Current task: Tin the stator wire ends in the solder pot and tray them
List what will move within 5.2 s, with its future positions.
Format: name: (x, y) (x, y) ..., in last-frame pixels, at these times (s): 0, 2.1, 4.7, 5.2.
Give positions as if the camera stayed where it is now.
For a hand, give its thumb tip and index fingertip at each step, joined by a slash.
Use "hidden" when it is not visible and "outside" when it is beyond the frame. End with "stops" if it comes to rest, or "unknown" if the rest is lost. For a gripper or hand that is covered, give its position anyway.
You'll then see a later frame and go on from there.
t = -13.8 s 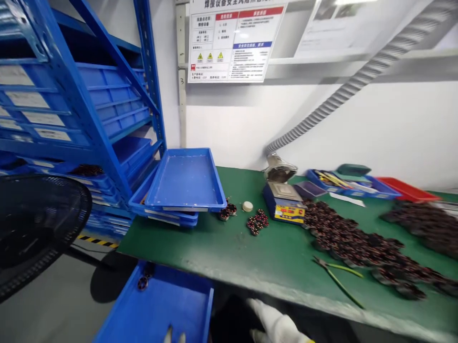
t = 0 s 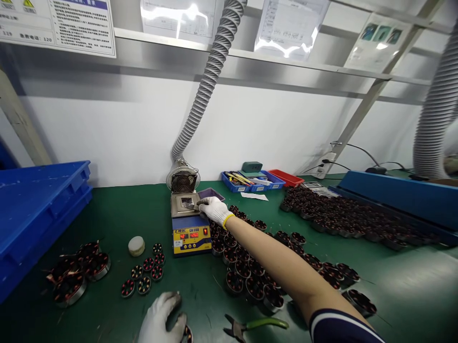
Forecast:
small copper-wound stator: (185, 334) (184, 337) (183, 337) (162, 301)
left hand: (178, 312)/(180, 299) (178, 312)/(180, 301) outside/(183, 327) (164, 304)/(162, 290)
right hand: (199, 207)/(196, 205) (176, 195)/(182, 190) (206, 223)/(200, 215) unknown

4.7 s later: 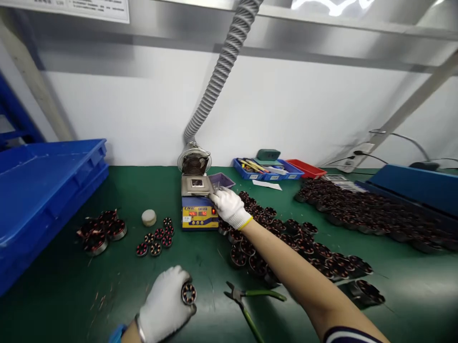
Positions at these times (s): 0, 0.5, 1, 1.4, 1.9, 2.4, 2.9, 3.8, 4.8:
small copper-wound stator: (188, 293) (171, 264) (174, 264) (176, 263) (185, 252) (183, 254) (183, 253) (180, 256) (178, 260)
left hand: (188, 310)/(188, 286) (172, 266)/(172, 255) (172, 264)/(173, 257) (179, 269)/(180, 246) (171, 264)/(170, 276) (162, 256)/(162, 260) (164, 264)/(166, 267) (176, 265)/(170, 280) (178, 276)/(171, 282)

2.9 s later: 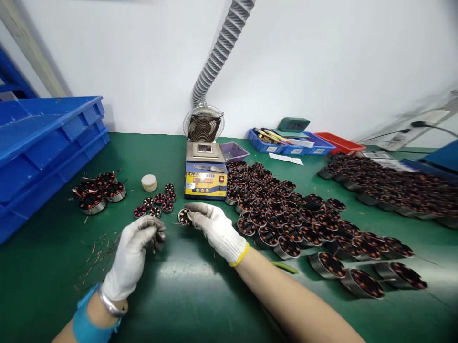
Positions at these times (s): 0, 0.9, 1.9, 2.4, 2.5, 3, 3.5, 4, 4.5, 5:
small copper-wound stator: (185, 217) (181, 220) (179, 223) (178, 224) (180, 220) (184, 215) (196, 189) (213, 128) (206, 136) (208, 132)
left hand: (161, 224)/(165, 228) (175, 227)/(168, 241) (178, 238)/(170, 244) (170, 233)/(168, 239) (167, 234)/(163, 237) (165, 234)/(163, 233) (190, 262)/(193, 262) (202, 268)/(205, 255) stops
right hand: (186, 214)/(183, 207) (183, 220)/(181, 208) (184, 224)/(182, 207) (183, 227)/(182, 209) (184, 225)/(183, 208) (187, 221)/(186, 204) (201, 190)/(202, 177) (210, 138)/(211, 130) (206, 143)/(207, 136) (205, 139)/(206, 133)

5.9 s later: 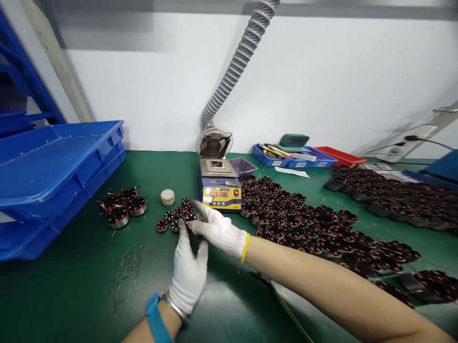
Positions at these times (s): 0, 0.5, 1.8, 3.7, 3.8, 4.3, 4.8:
small copper-wound stator: (212, 181) (206, 202) (229, 156) (37, 187) (37, 187) (37, 187) hidden
small copper-wound stator: (162, 226) (162, 226) (162, 226) (162, 226) (162, 226) (161, 224) (213, 248)
left hand: (200, 239)/(183, 219) (211, 246)/(188, 221) (212, 251)/(199, 226) unknown

